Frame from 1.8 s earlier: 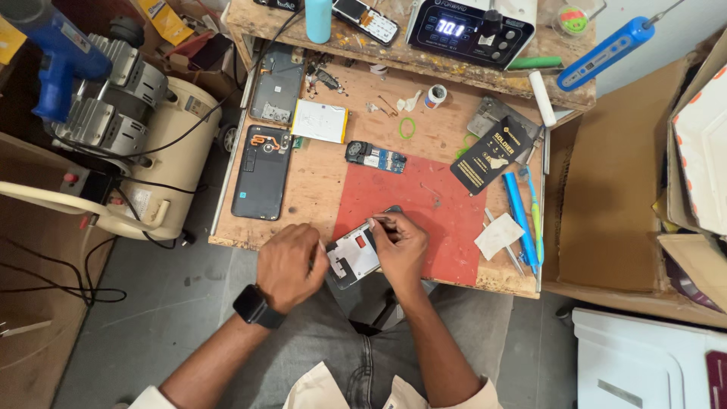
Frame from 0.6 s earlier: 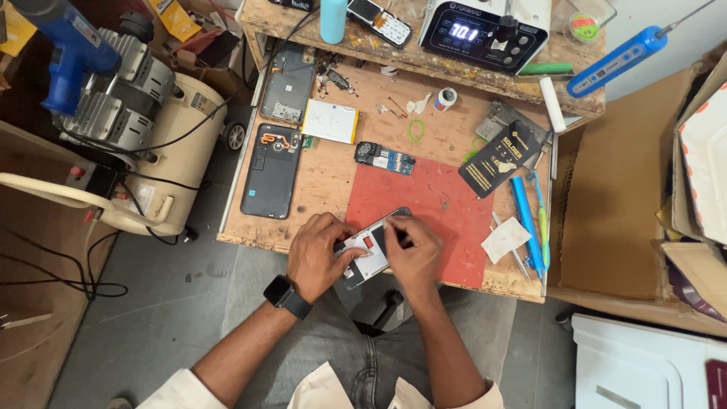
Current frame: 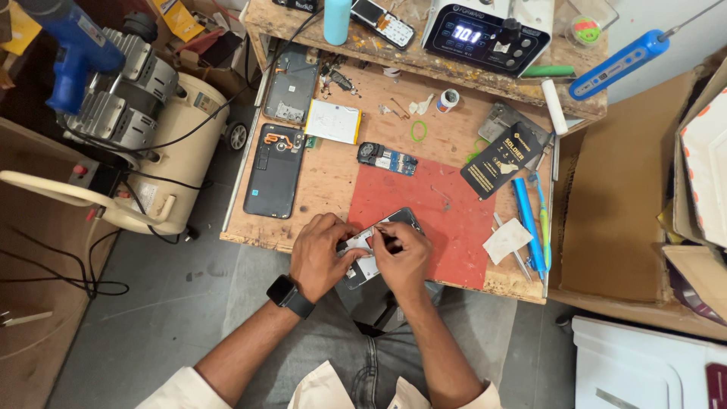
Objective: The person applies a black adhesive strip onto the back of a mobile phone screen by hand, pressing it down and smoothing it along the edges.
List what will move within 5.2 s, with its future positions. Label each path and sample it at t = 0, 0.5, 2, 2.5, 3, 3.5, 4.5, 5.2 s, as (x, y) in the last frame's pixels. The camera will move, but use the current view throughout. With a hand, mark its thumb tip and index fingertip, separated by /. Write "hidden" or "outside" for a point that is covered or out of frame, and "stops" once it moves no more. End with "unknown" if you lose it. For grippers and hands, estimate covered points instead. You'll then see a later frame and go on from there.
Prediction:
left hand: (365, 254)/(354, 235) (365, 254)/(355, 233) (356, 239)/(352, 230) (341, 239)/(328, 224) (356, 290)/(342, 239) (356, 285)/(340, 240) (357, 284)/(339, 238) (362, 236)/(355, 236)

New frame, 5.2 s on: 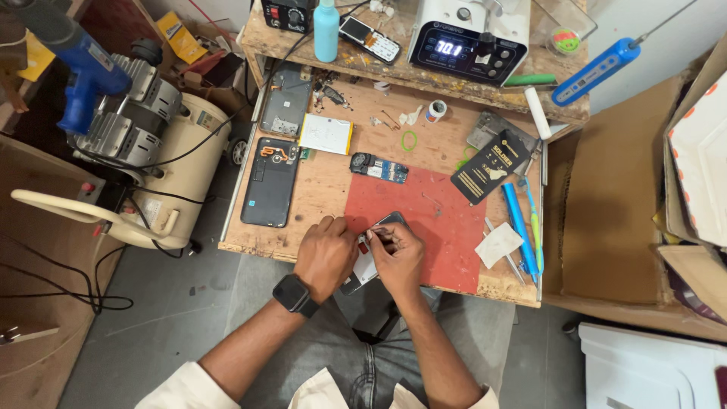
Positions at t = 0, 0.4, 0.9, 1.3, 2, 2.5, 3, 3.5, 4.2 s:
small thin metal blade: (374, 229) (375, 229) (375, 229) (369, 235) (362, 235) (356, 240) (356, 240) (356, 241) (376, 232)
left hand: (356, 243)/(350, 244) (356, 246)/(350, 242) (345, 245)/(339, 239) (352, 258)/(337, 243) (351, 259)/(333, 244) (351, 259)/(335, 244) (349, 260)/(333, 245) (350, 262)/(334, 245) (346, 253)/(349, 247)
right hand: (371, 232)/(373, 231) (372, 230)/(374, 231) (370, 229)/(373, 229) (364, 236)/(366, 232) (361, 236)/(363, 233) (355, 241)/(359, 239) (354, 241)/(359, 241) (357, 239)/(362, 242) (373, 231)/(376, 231)

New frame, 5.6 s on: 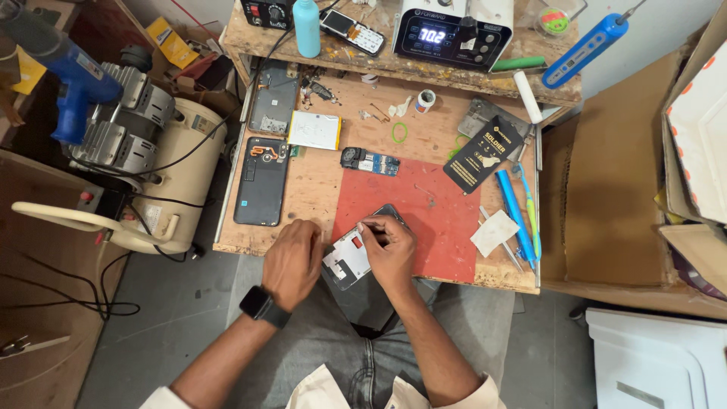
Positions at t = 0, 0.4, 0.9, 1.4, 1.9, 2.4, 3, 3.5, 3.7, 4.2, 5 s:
phone screen panel with black and silver back: (365, 247) (368, 243) (382, 237) stops
small thin metal blade: (366, 224) (393, 214) (376, 224) (377, 225) (377, 224) (376, 223) (382, 218) (384, 216) (385, 216) (382, 218) (368, 229)
left hand: (322, 237)/(316, 235) (354, 287)/(332, 237) (366, 281)/(349, 229) (362, 285)/(344, 221) (364, 285)/(337, 216) (364, 284)/(338, 216) (359, 244)/(358, 220) (357, 239)/(361, 231) (360, 234)/(357, 228) (344, 241)/(337, 238) (356, 267)/(342, 235)
right hand: (361, 225)/(364, 223) (392, 219)/(394, 212) (376, 227)/(379, 222) (373, 225)/(378, 226) (374, 226)/(378, 226) (374, 225)/(377, 225) (379, 220)/(382, 223) (379, 218)/(384, 219) (379, 218)/(384, 218) (377, 220)/(382, 220) (366, 231)/(372, 233)

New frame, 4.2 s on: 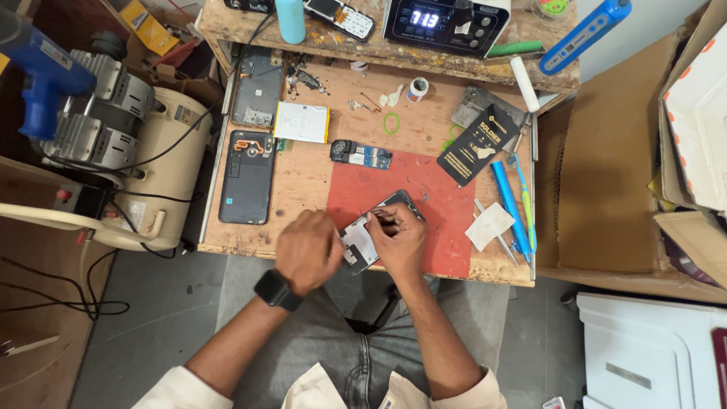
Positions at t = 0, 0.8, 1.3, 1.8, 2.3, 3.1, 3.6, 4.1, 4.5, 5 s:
small thin metal blade: (376, 211) (361, 224) (355, 225) (367, 219) (369, 214) (370, 211) (379, 210) stops
left hand: (337, 236)/(330, 233) (350, 263)/(335, 230) (351, 262)/(333, 229) (348, 263)/(333, 231) (350, 262)/(334, 230) (349, 264)/(332, 232) (355, 228)/(350, 226) (351, 231)/(353, 226) (350, 224)/(345, 219) (345, 232)/(341, 226)
right hand: (370, 213)/(375, 214) (359, 226)/(365, 228) (352, 229)/(360, 231) (362, 219)/(370, 224) (363, 216)/(371, 222) (367, 211)/(373, 219) (373, 210)/(380, 213) stops

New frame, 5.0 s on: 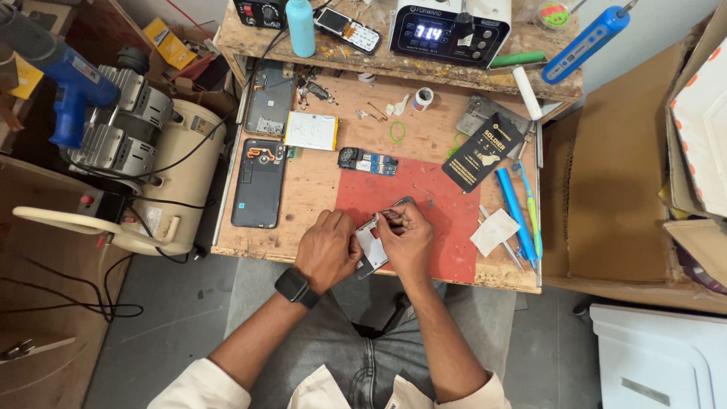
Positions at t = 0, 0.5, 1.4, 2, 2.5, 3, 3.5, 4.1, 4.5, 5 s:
small thin metal blade: (384, 212) (383, 213) (383, 216) (383, 215) (370, 230) (356, 235) (367, 231) (366, 232) (368, 230) (377, 224)
left hand: (351, 239)/(347, 232) (340, 263)/(336, 256) (358, 243)/(355, 239) (351, 240)/(346, 232) (346, 248)/(334, 233) (350, 256)/(334, 240) (352, 255)/(335, 239) (353, 256)/(337, 239) (348, 240)/(339, 233) (355, 237)/(351, 230)
right hand: (379, 214)/(386, 216) (378, 214)/(385, 215) (378, 216)/(385, 217) (378, 215)/(386, 218) (366, 232)/(369, 227) (355, 237)/(359, 236) (364, 231)/(368, 230) (362, 232)/(366, 232) (369, 228)/(372, 228) (371, 224)/(375, 221)

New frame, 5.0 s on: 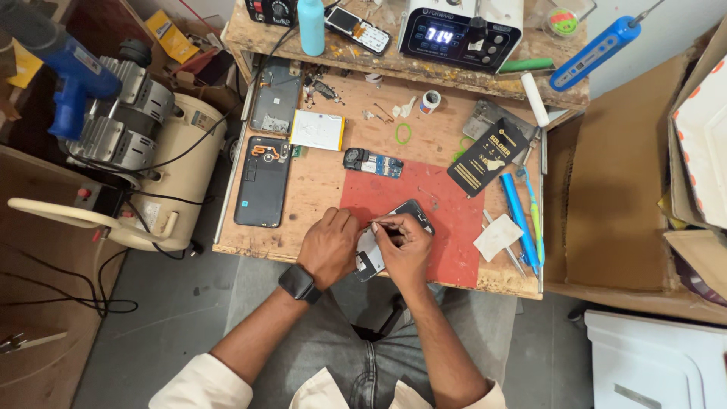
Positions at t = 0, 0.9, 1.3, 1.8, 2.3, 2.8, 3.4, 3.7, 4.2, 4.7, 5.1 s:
small thin metal blade: (381, 224) (381, 222) (380, 223) (379, 221) (380, 220) (379, 220) (379, 220) (379, 221) (378, 221) (378, 221) (364, 238)
left hand: (358, 237)/(355, 229) (330, 265)/(335, 259) (332, 254)/(325, 261) (350, 248)/(349, 245) (352, 249)/(348, 242) (347, 249)/(342, 239) (342, 271)/(337, 263) (345, 285)/(340, 277) (359, 324)/(355, 318) (346, 258)/(336, 245) (358, 277)/(334, 237)
right hand: (375, 224)/(379, 221) (375, 222)/(378, 220) (375, 223)/(378, 220) (375, 223)/(377, 220) (375, 223)/(377, 221) (375, 222)/(378, 219) (374, 221)/(377, 219) (373, 222)/(377, 220) (373, 222)/(377, 218) (374, 222)/(377, 219) (364, 240)/(367, 237)

